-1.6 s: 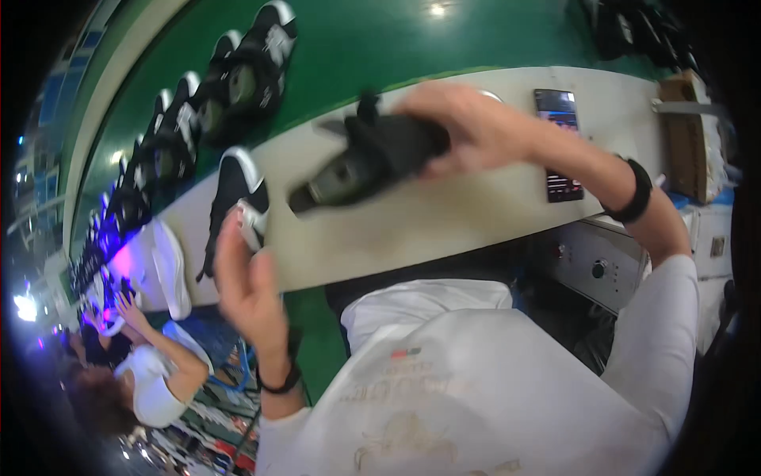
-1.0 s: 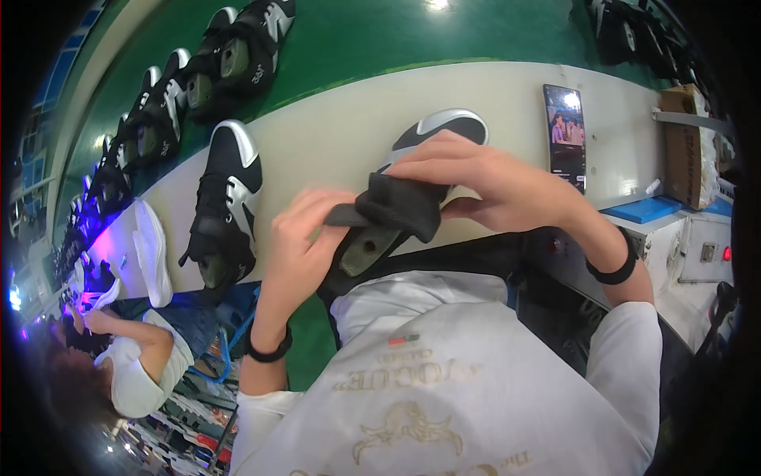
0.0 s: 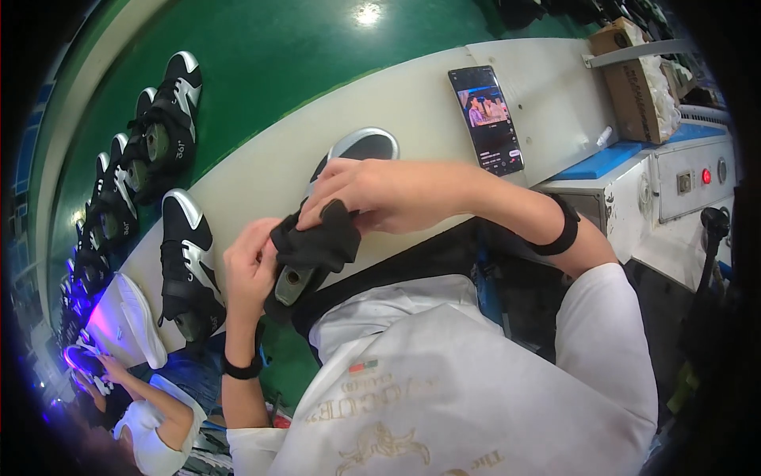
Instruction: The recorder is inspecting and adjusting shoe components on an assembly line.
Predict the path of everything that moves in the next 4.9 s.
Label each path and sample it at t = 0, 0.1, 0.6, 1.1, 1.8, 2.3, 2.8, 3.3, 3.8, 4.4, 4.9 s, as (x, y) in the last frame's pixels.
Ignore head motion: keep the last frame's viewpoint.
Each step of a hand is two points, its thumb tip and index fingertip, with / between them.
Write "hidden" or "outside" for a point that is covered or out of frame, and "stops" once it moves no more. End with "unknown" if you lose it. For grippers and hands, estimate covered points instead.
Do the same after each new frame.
black and silver sneaker: (190, 264) (190, 264) (190, 264) (190, 264) (190, 264) (190, 264) (190, 264) (190, 264) (190, 264) (255, 291) (205, 176)
black and silver sneaker: (323, 224) (321, 224) (312, 238) (279, 231) (304, 245) (310, 245) (325, 211) (309, 219) (298, 241) (185, 189) (250, 147)
left hand: (278, 239)/(278, 223) (268, 231)/(269, 219) (324, 308)/(338, 295) (284, 268)/(252, 253) (333, 296)/(333, 282) (354, 264)/(317, 225) (336, 257)/(321, 246) (336, 248)/(322, 239) (323, 267)/(304, 259) (276, 336)/(255, 341) (214, 222)/(193, 226)
right hand: (362, 229)/(305, 229) (361, 230)/(304, 230) (357, 245)/(305, 227) (315, 247)/(295, 202) (352, 250)/(322, 215) (355, 241)/(322, 209) (395, 277)/(378, 263) (298, 203)/(312, 193) (240, 208)/(241, 193) (216, 182)/(196, 161) (241, 190)/(226, 177)

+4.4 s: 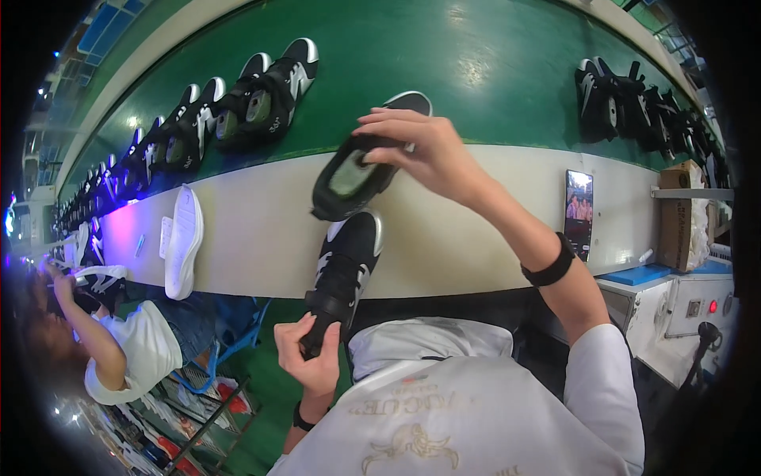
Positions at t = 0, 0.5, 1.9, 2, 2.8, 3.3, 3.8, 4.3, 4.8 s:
black and silver sneaker: (342, 276) (336, 156) (267, 86) stops
black and silver sneaker: (369, 157) (391, 160) (313, 83) stops
black and silver sneaker: (596, 101) (596, 101) (444, 218) (445, 219) (425, 240) (385, 252) (398, 240) (421, 220) (313, 218)
left hand: (335, 324)/(314, 322) (339, 197)/(312, 191) (440, 286)/(420, 221) (440, 286)/(419, 222) (342, 250)/(351, 235) (347, 331)/(371, 322) (386, 276)/(379, 253) (373, 216)/(362, 198) (265, 235)/(255, 222)
right hand: (371, 166)/(359, 137) (382, 184)/(374, 166) (452, 265)/(446, 231) (449, 265)/(441, 232) (358, 290)/(367, 255) (394, 280)/(374, 241) (399, 272)/(379, 220) (375, 217)/(382, 208) (515, 119)/(514, 97)

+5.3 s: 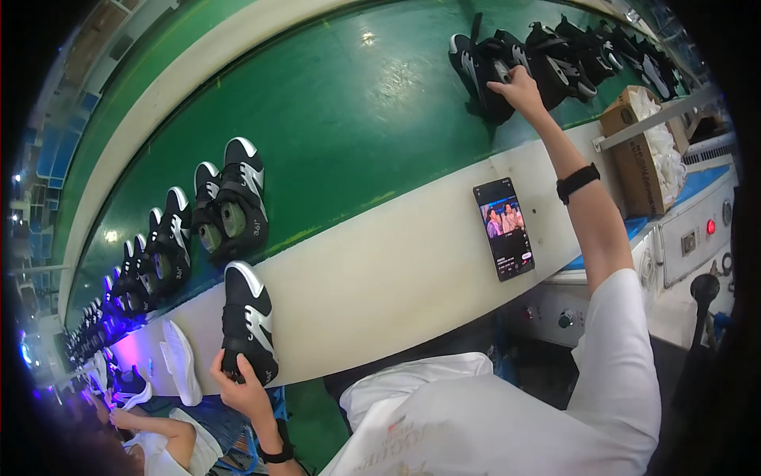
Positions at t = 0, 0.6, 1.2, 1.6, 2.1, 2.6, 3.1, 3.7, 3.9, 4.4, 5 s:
black and silver sneaker: (480, 77) (364, 303) (377, 303) (362, 325) (363, 318) (369, 320) (376, 320) (364, 327) (356, 332) (364, 327) (372, 317)
left hand: (237, 357)/(222, 351) (387, 352)/(353, 310) (385, 364)/(359, 303) (341, 326)/(340, 309) (371, 360)/(356, 344) (385, 351)/(371, 336) (387, 361)/(378, 348) (335, 311)/(333, 310) (334, 318)/(329, 317) (363, 385)/(373, 381) (366, 344)/(349, 330)
right hand: (487, 81)/(510, 75) (396, 351)/(409, 309) (350, 352)/(353, 357) (351, 358)/(356, 341) (356, 311)/(341, 307) (368, 269)/(350, 268) (376, 270)/(357, 269) (375, 332)/(360, 317) (374, 332)/(361, 314) (394, 345)/(354, 318) (373, 293)/(360, 262)

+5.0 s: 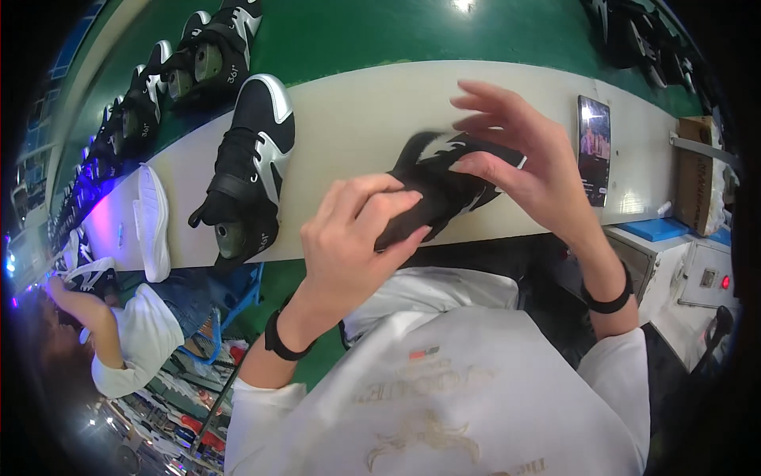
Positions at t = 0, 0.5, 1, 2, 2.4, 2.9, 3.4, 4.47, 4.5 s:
black and silver sneaker: (438, 188) (433, 155) (347, 146) (295, 152) stops
black and silver sneaker: hidden hidden (630, 15) (519, 175) (500, 168) (544, 173) (453, 190) (475, 138) (479, 139)
left hand: (408, 226)/(399, 198) (368, 161)/(346, 133) (290, 170)/(278, 161) (388, 176)/(393, 145) (437, 254)/(416, 183) (406, 202)/(413, 167) (404, 288)/(421, 264) (407, 150)/(396, 136) (409, 151)/(398, 136)
right hand: (461, 150)/(456, 102) (384, 156)/(391, 143) (519, 79)/(509, 61) (453, 248)/(488, 184) (453, 225)/(445, 188) (448, 216)/(440, 204) (461, 231)/(431, 183) (426, 144)/(422, 114) (428, 147)/(425, 110)

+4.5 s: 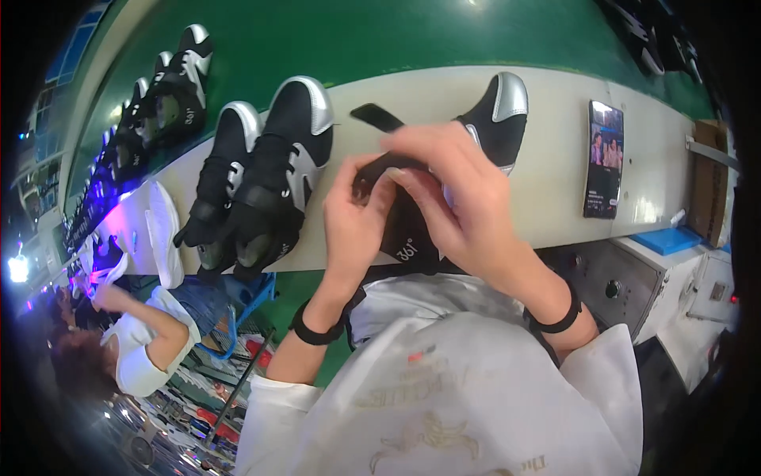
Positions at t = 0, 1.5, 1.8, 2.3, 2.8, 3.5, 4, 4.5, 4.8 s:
black and silver sneaker: (452, 169) (403, 169) (309, 172) (283, 182) stops
black and silver sneaker: (631, 36) (631, 36) (631, 36) (631, 36) (631, 36) (600, 12) outside (428, 213) (417, 235)
left hand: (393, 170)/(383, 153) (349, 177)/(334, 165) (296, 224)/(266, 207) (352, 272)/(374, 267) (492, 432)/(486, 426) (362, 319)/(387, 330) (359, 281)/(379, 278) (372, 216)/(371, 171) (401, 235)/(411, 199)
right hand: (401, 176)/(394, 138) (457, 260)/(449, 227) (349, 202)/(329, 163) (443, 395)/(389, 397) (572, 346)/(549, 328) (612, 3)/(628, 3) (577, 1)/(593, 1) (475, 202)/(427, 166) (481, 239)/(437, 199)

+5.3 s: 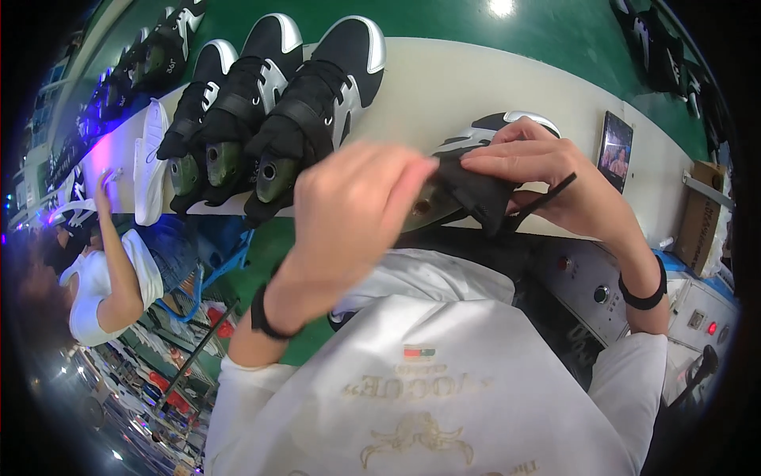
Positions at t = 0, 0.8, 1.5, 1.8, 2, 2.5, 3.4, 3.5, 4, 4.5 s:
black and silver sneaker: (315, 113) (315, 113) (315, 113) (315, 113) (315, 113) (315, 113) outside outside stops
black and silver sneaker: (470, 178) (459, 174) (467, 177) (466, 180) (450, 181) (461, 196) outside stops
black and silver sneaker: (618, 19) (618, 19) (618, 19) (618, 19) (618, 19) (618, 19) (618, 19) (618, 19) (610, 23) (450, 173)
left hand: (424, 177)/(418, 174) (421, 269)/(443, 276) (440, 218)/(447, 198) (438, 219)/(438, 200) (444, 223)/(443, 204) (441, 237)/(446, 216) outside outside (396, 198)/(427, 169) (410, 184)/(393, 130)
right hand: (508, 218)/(470, 164) (483, 210)/(459, 167) (546, 242)/(526, 223) (527, 271)/(508, 257) (481, 190)/(481, 178) (369, 123)/(385, 101) outside (634, 15)/(649, 15) (612, 23)/(618, 40) (445, 274)/(475, 250)

